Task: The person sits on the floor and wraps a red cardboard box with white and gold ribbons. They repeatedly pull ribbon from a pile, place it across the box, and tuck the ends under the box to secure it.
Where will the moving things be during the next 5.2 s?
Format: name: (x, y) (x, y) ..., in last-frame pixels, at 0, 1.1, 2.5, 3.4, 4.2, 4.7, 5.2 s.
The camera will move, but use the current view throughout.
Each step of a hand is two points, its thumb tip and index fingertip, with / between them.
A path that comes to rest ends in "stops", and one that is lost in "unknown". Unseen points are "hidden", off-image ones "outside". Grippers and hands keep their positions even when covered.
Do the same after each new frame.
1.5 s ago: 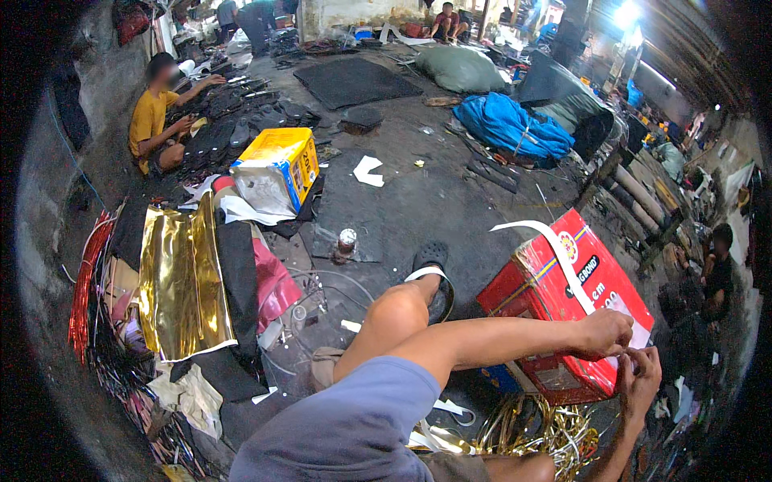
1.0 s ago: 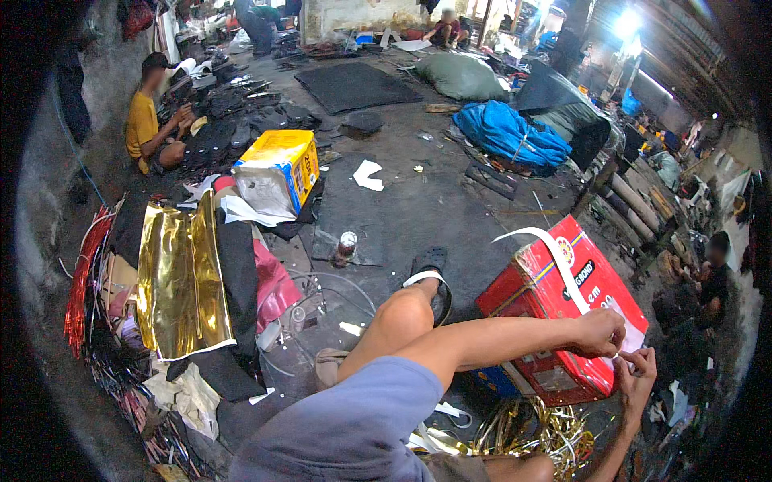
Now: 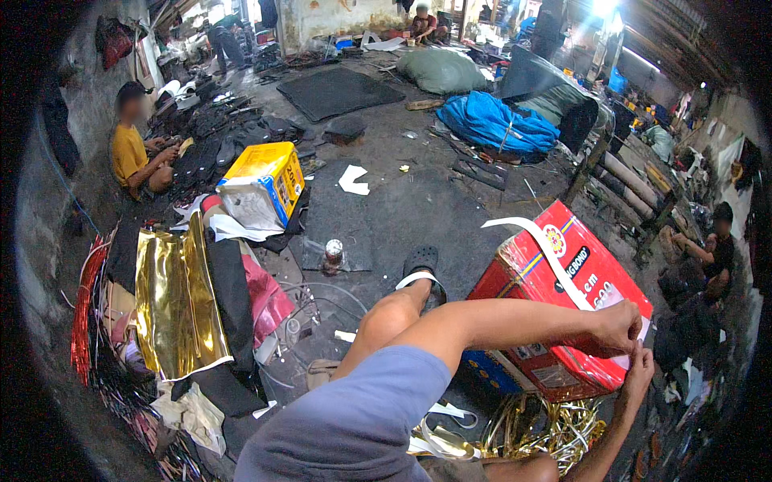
white and gold ribbon strip: (563, 277) (566, 280) (633, 356) (631, 432) (586, 378) (552, 398) hidden
left hand: (629, 346)/(621, 343) (637, 347)/(632, 345) (626, 349)/(623, 349) (612, 433)/(596, 433) (513, 323)/(510, 322) (510, 330)/(519, 319) (440, 408)/(441, 392)
right hand: (638, 343)/(633, 359) (650, 329)/(645, 343) (543, 394)/(540, 399) (680, 415)/(680, 410) (657, 431)/(654, 431) (625, 451)/(618, 457) (643, 473)/(640, 479)

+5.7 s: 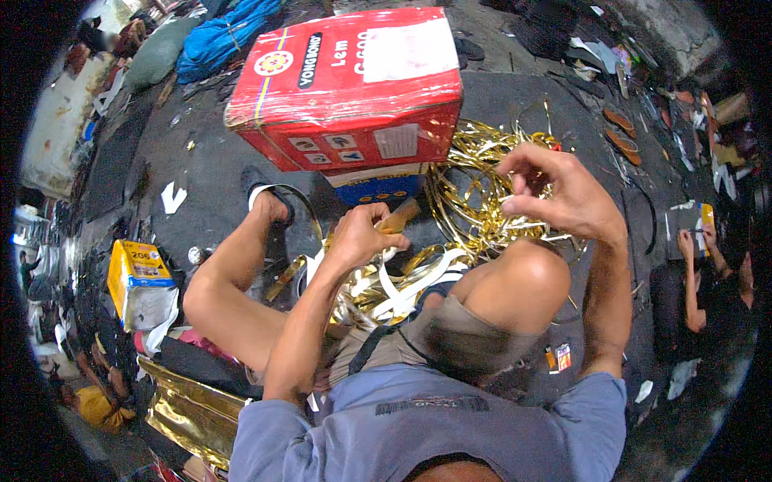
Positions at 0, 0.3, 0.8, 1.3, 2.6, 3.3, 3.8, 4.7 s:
white and gold ribbon strip: (399, 217) (383, 213) (417, 127) (479, 145) (320, 73) (322, 72) (329, 71) (329, 75)
left hand: (406, 238)/(385, 231) (389, 229)/(389, 243) (369, 225)/(372, 222) (376, 284)/(379, 225) (431, 62)/(430, 57) (431, 64)/(427, 62) (428, 60)/(424, 62) (450, 53)/(448, 55)
right hand: (510, 207)/(508, 179) (429, 226)/(385, 198) (516, 19)/(515, 34) (519, 71)/(526, 80) (447, 61)/(452, 55) (446, 61)/(453, 57) (444, 59)/(453, 53) (481, 33)/(468, 61)

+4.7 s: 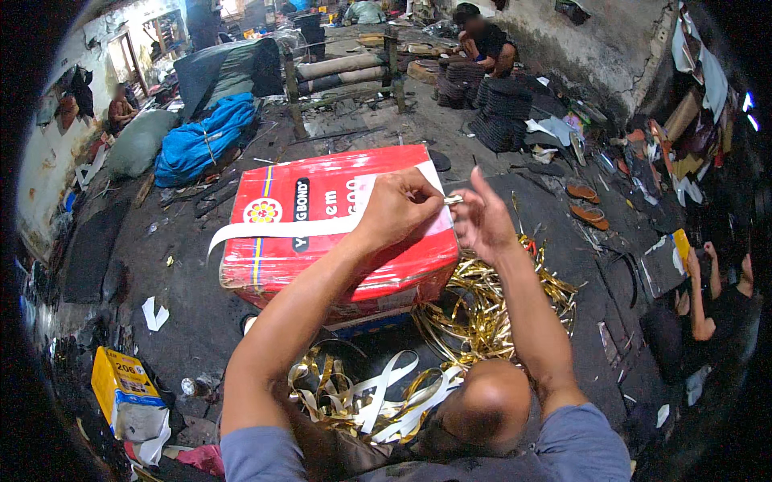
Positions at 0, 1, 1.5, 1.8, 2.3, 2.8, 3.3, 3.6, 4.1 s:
white and gold ribbon strip: (320, 227) (441, 250) (432, 255) (432, 257) (436, 281) hidden hidden hidden hidden
white and gold ribbon strip: hidden hidden hidden hidden hidden hidden (451, 366) (392, 289) (292, 236)
left hand: (437, 198)/(435, 199) (434, 201)/(433, 204) (424, 207)/(429, 203) (424, 214)/(433, 204) (426, 218)/(441, 200) (428, 333)/(420, 324) (444, 358)/(439, 358) (331, 263)/(323, 269) (378, 209)/(375, 178)
right hand: (464, 171)/(453, 200) (434, 278)/(436, 281) (437, 300)/(445, 297) (442, 302)/(448, 299) (458, 302)/(464, 296) (566, 286)/(558, 289) (512, 320)/(504, 299) (464, 309)/(456, 299) (412, 207)/(416, 199)

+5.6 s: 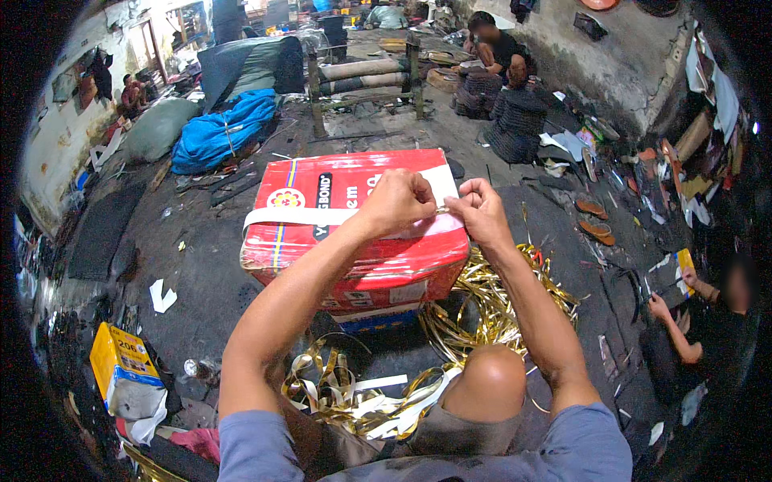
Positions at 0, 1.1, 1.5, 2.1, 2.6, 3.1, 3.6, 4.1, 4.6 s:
white and gold ribbon strip: (335, 217) (345, 222) (337, 226) (441, 253) (443, 253) (457, 258) hidden hidden hidden
left hand: (432, 206)/(428, 205) (447, 204)/(445, 203) (446, 202)/(446, 201) (448, 201)/(449, 201) (439, 210)/(451, 201) (434, 211)/(445, 201) (472, 215)/(459, 191) (381, 383)/(376, 369) (373, 388)/(369, 379)
right hand: (446, 200)/(456, 199) (451, 178)/(454, 196) (444, 235)/(442, 245) (442, 302)/(444, 303) (451, 307)/(456, 309) (464, 304)/(470, 305) (485, 312)/(489, 313) (601, 299)/(599, 301) (555, 303)/(557, 302)

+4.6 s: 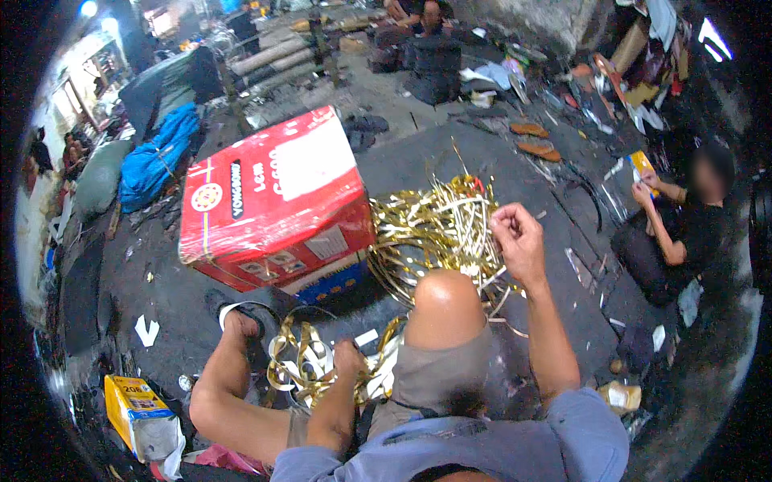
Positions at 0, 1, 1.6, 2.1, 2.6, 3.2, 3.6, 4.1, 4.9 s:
white and gold ribbon strip: hidden (378, 298) (190, 300) (225, 198) (247, 187) (254, 191) (258, 187) (258, 192) (269, 190)
left hand: (356, 353)/(350, 345) (382, 328)/(374, 322) (218, 293)/(215, 289) (147, 237)/(147, 251) (324, 158)/(314, 131) (339, 168)/(338, 165) (338, 159)/(335, 159) (347, 152)/(344, 151) (357, 147)/(354, 150)
right hand: (490, 222)/(494, 221) (355, 321)/(330, 285) (316, 318)/(288, 230) (340, 152)/(347, 159) (346, 150)/(348, 145) (354, 165)/(354, 159) (355, 154)/(359, 150) (356, 135)/(368, 153) (367, 102)/(372, 130)

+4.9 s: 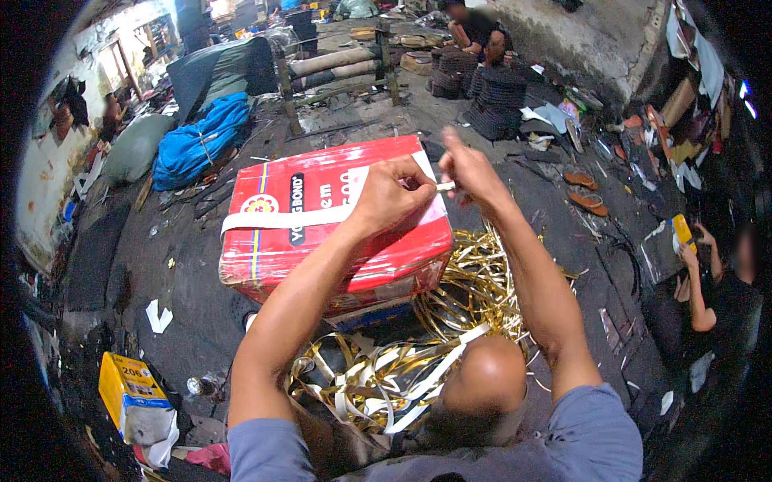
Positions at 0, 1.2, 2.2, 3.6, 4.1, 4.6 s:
white and gold ribbon strip: (323, 217) (422, 243) (434, 245) hidden hidden hidden
white and gold ribbon strip: hidden hidden hidden (368, 374) (412, 346) (402, 358)
left hand: (430, 188)/(426, 190) (418, 195)/(420, 193) (416, 203)/(428, 193) (392, 393)/(373, 390) (433, 380)/(424, 377) (402, 379)/(387, 336)
right hand: (444, 138)/(443, 168) (434, 284)/(435, 287) (460, 289)/(465, 288) (555, 255)/(552, 260) (454, 408)/(439, 343) (442, 360)/(419, 323)

